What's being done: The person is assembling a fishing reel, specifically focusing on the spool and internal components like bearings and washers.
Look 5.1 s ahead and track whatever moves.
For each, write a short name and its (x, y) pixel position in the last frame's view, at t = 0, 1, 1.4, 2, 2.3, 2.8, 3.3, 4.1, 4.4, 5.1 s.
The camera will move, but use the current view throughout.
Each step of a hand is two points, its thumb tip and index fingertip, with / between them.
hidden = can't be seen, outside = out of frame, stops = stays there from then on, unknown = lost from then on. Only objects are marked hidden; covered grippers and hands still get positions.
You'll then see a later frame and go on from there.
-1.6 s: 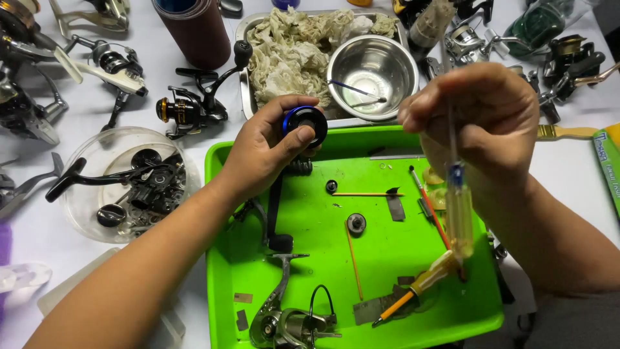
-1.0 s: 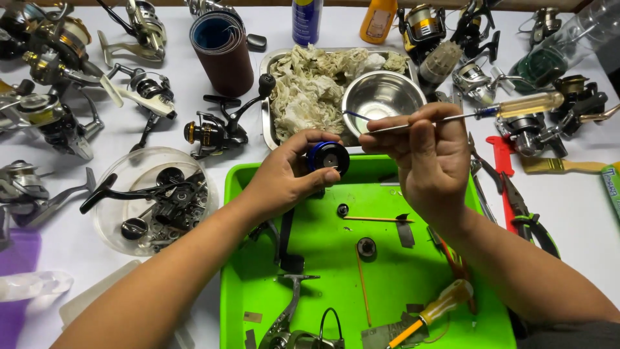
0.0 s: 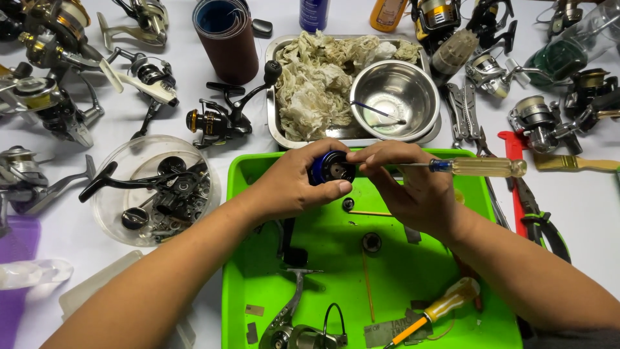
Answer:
blue and black reel spool: (333, 169) (329, 181) (332, 184) (332, 183) (333, 183) (333, 182) (324, 161) (320, 158) (323, 156) (335, 147)
clear-handled screwdriver: (441, 166) (411, 146) (407, 127) (394, 114) (393, 117) (390, 119) (445, 95) (378, 201) (385, 216) (385, 216)
silver metal washer: (338, 170) hidden hidden hidden hidden (336, 181) (324, 162) (318, 159) (323, 157) (341, 162)
left hand: (349, 186)/(352, 157) (341, 188)/(347, 172) (345, 193)/(347, 179) (355, 173)/(354, 178) (344, 151)/(343, 177) (340, 149)/(340, 175) (321, 137)/(332, 160) (315, 130)/(340, 147) (316, 137)/(333, 147) (353, 176)/(338, 114)
right hand: (362, 165)/(367, 164) (352, 174)/(355, 168) (353, 172)/(356, 164) (361, 157)/(362, 143) (356, 165)/(357, 149) (364, 173)/(363, 154) (405, 141)/(404, 132) (398, 212)/(401, 201) (370, 176)/(358, 134) (384, 154)/(348, 151)

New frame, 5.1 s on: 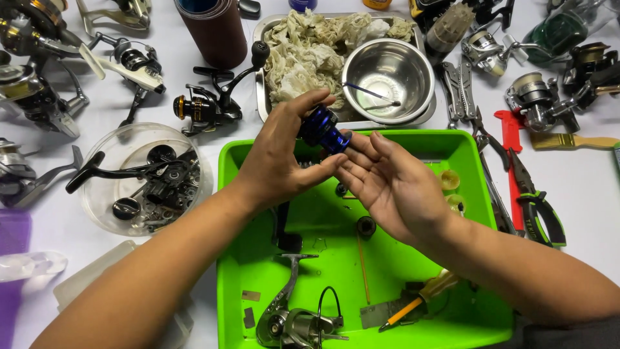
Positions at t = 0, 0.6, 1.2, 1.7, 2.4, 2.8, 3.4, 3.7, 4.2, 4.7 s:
blue and black reel spool: (324, 129) (319, 118) (310, 115) (300, 106) (318, 143) (320, 157) (352, 263) stops
silver metal washer: (331, 145) (347, 148) (346, 147) (345, 150) hidden hidden hidden hidden hidden hidden
dark gray drag washer: hidden (347, 147) (352, 144) (351, 148) hidden hidden hidden (359, 156) (340, 138) (333, 136)
left hand: (344, 159)/(325, 94) (333, 141)/(320, 87) (300, 113)/(307, 87) (285, 100)/(299, 81) (313, 123)/(327, 109) (272, 105)/(313, 91) (294, 107)/(327, 115) (304, 112)/(325, 117) (337, 149)/(342, 123) (331, 137)/(330, 143)
right hand: (375, 135)/(339, 133) (382, 130)/(345, 130) (362, 141)/(342, 124) (356, 143)/(339, 126) (313, 183)/(311, 128) (316, 188)/(313, 139) (364, 288)/(348, 251) (354, 146)/(335, 126) (345, 138)/(343, 94) (342, 142)/(338, 98)

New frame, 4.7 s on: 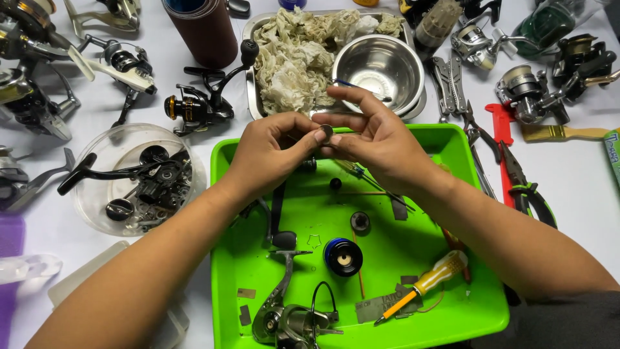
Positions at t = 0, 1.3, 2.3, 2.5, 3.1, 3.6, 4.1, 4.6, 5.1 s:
silver metal washer: hidden (363, 87) (319, 138) (295, 185) (283, 187) stops
dark gray drag washer: (325, 133) (318, 120) hidden hidden hidden (317, 118) (311, 119) stops
left hand: (322, 134)/(322, 140) (315, 126)/(316, 118) (296, 106)/(309, 84) (265, 92)/(283, 74) (264, 92)/(282, 76) (307, 116)/(315, 99) (307, 121)/(311, 108) (307, 121)/(310, 114) (308, 122)/(311, 114)
right hand: (333, 138)/(329, 95) (360, 95)/(355, 77) (324, 141)/(320, 138) (296, 188)/(297, 182) (293, 189)/(286, 181) (324, 121)/(320, 86) (326, 119)/(321, 90) (341, 104)/(340, 96) (393, 168)/(387, 163)

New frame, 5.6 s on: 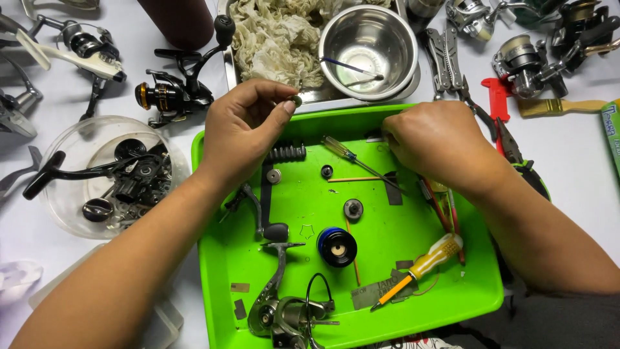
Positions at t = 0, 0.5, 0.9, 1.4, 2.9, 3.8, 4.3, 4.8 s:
dark gray drag washer: (295, 101) (296, 101) (296, 101) (304, 108) (303, 111) stops
small sandpaper strip: (373, 135) (372, 134) (361, 128) (305, 107) (302, 111) (302, 107) (296, 107) (296, 106)
left hand: (291, 102)/(295, 89) (293, 102)/(297, 90) (294, 103)/(297, 87) (299, 111)/(304, 95) (300, 114)/(302, 107) (303, 116)/(308, 110) (304, 119)/(307, 118) (304, 118)/(308, 116)
right hand: (395, 140)/(401, 140) (385, 131)/(399, 135) (376, 126)/(376, 125) (315, 107)/(318, 109) (312, 107)/(310, 109) (314, 111)/(325, 135) stops

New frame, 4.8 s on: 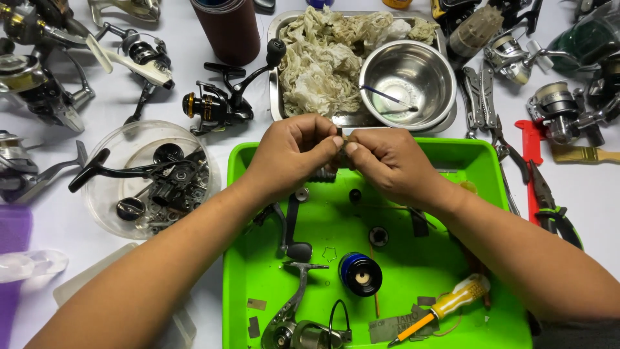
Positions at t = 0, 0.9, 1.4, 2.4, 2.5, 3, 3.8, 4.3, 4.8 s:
left hand: (339, 143)/(343, 142) (339, 141)/(343, 141) (339, 144)/(343, 141) (337, 135)/(339, 140) (338, 138)/(340, 142) (340, 149)/(337, 161) (340, 146)/(338, 168) (340, 146)/(338, 163) (342, 148)/(343, 159)

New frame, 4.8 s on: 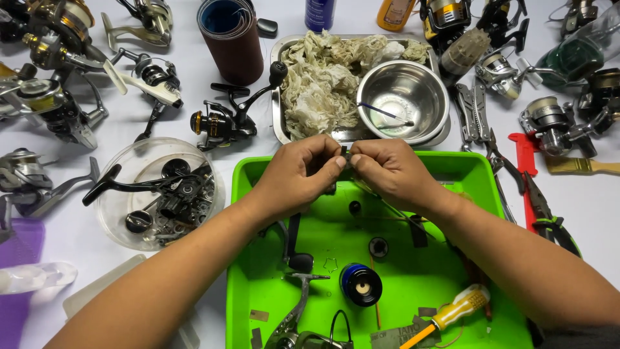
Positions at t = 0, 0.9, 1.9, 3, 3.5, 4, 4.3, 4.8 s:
dark gray drag washer: (346, 158) (343, 159) (346, 164) (350, 144) (348, 155) (343, 154) (344, 152) (347, 158)
left hand: (341, 161)/(341, 171) (341, 159)/(340, 175) (344, 167)/(341, 180) (334, 144)/(338, 157) (343, 158)/(344, 161) (338, 158)/(341, 160) (337, 156)/(338, 161) (342, 162)/(343, 169)

